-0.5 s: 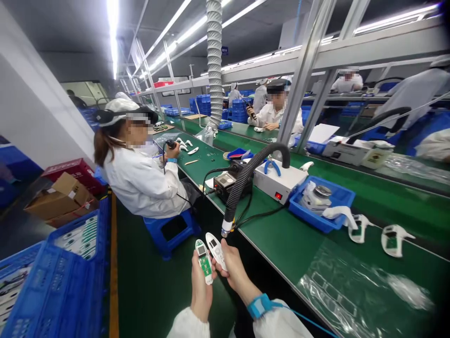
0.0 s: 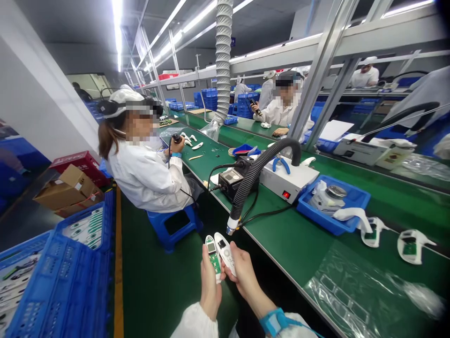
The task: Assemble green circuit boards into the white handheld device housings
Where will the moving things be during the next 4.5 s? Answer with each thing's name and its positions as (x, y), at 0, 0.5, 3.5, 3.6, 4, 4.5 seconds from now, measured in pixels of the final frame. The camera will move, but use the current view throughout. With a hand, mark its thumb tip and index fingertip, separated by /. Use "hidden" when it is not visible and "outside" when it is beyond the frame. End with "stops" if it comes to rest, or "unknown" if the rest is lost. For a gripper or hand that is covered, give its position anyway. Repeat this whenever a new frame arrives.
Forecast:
white device housing with green circuit board: (213, 258) (235, 281) hidden outside outside outside
white front cover with buttons: (226, 254) (271, 290) hidden outside outside outside
left hand: (208, 245)/(220, 260) (225, 261)/(239, 270) unknown
right hand: (230, 240)/(225, 259) (270, 276)/(255, 284) outside outside outside outside

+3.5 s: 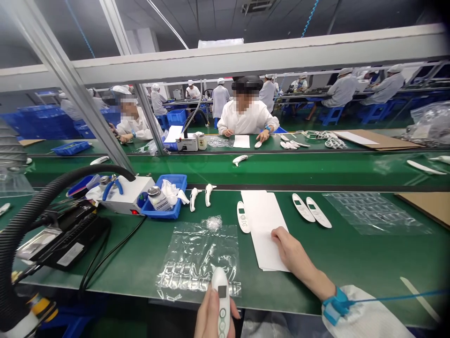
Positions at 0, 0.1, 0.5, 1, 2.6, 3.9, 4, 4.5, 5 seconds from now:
white device housing with green circuit board: hidden (220, 308) (222, 313) (222, 315) (268, 162) (239, 171) stops
white front cover with buttons: hidden (222, 306) (223, 311) (223, 313) (269, 160) (239, 169) stops
white device housing with green circuit board: (209, 194) (209, 194) (209, 194) (209, 194) (211, 191) (152, 301) (157, 309) (165, 334) outside
white front cover with buttons: (243, 217) (243, 217) (243, 217) (243, 217) (243, 217) (242, 219) (242, 221) (182, 332) (159, 334)
right hand: (276, 237)/(272, 240) (275, 236)/(273, 238) (229, 294)/(237, 310) (225, 286)/(231, 298) (257, 169)/(257, 170) (241, 203)/(235, 202) (240, 205)/(236, 207) (185, 279)/(183, 282) (185, 272)/(188, 277)

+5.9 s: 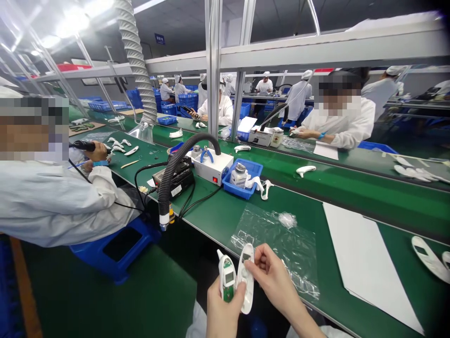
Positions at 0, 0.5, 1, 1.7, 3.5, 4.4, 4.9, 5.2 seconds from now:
white device housing with green circuit board: (227, 279) (170, 270) (154, 250) (164, 277) hidden hidden hidden hidden
white front cover with buttons: (245, 278) (194, 253) (172, 243) (195, 271) hidden hidden hidden hidden
left hand: (243, 280)/(240, 287) (169, 259)/(185, 259) (157, 240)/(170, 245) (165, 268)/(176, 264) unknown
right hand: (246, 258)/(256, 263) (190, 244)/(190, 252) (176, 229)/(174, 246) (203, 258)/(190, 271) (358, 243)/(350, 243) (352, 240)/(350, 242) (357, 242)/(351, 244) (352, 240)/(352, 243)

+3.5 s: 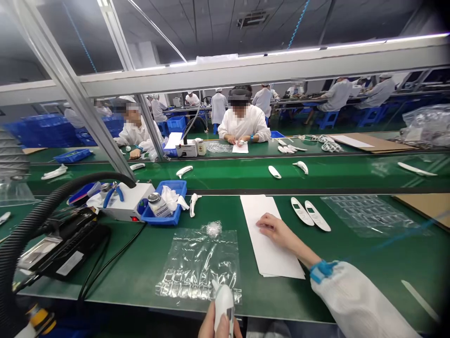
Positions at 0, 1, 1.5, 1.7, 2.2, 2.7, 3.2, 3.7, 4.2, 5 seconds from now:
white device housing with green circuit board: hidden hidden hidden hidden (223, 309) (225, 300) (225, 302) (220, 299) (229, 291) (216, 176)
white front cover with buttons: hidden hidden hidden hidden (225, 307) (227, 300) (226, 302) (223, 298) (231, 292) (215, 174)
white device housing with green circuit board: (193, 204) (193, 204) (193, 204) (193, 204) (193, 204) (193, 204) (193, 204) (193, 204) (193, 204) (202, 201)
right hand: (259, 228)/(256, 230) (260, 224)/(259, 227) (260, 226)/(258, 230) (260, 225)/(260, 228) (262, 224)/(259, 224) (219, 282)/(225, 296) (218, 278)/(223, 288) (216, 282)/(225, 283) (228, 266)/(223, 266) (225, 196)/(222, 192)

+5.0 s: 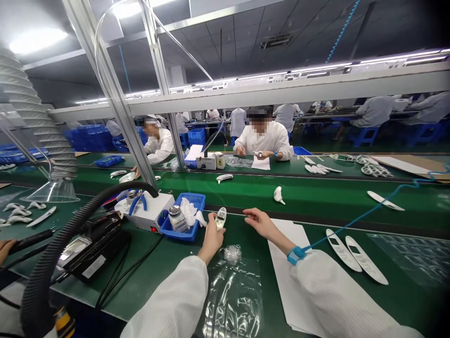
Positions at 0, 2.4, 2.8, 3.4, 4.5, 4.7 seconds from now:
white device housing with green circuit board: (221, 219) hidden hidden outside outside outside
white front cover with buttons: (385, 201) (250, 307) outside outside outside outside
small clear display lens: hidden hidden hidden (174, 330) outside outside
right hand: (246, 218)/(244, 212) (253, 265)/(251, 274) (197, 298)/(196, 310) (178, 323)/outside outside outside

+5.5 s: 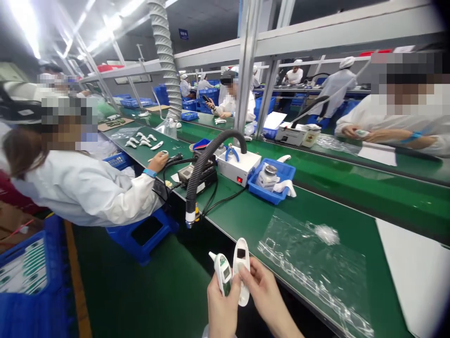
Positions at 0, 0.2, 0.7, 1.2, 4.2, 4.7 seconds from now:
white device housing with green circuit board: (224, 274) (187, 267) (182, 249) (194, 266) (382, 325) (376, 314)
white front cover with buttons: (242, 271) (206, 248) (192, 242) (211, 261) (387, 328) (380, 317)
left hand: (238, 272)/(235, 274) (187, 255)/(196, 261) (175, 237)/(189, 241) (188, 251)/(203, 263) (390, 309)/(384, 320) (365, 285)/(388, 315)
right hand: (241, 263)/(242, 265) (203, 241)/(203, 250) (195, 230)/(193, 246) (212, 248)/(205, 264) outside/(438, 288) (423, 314)/(430, 334)

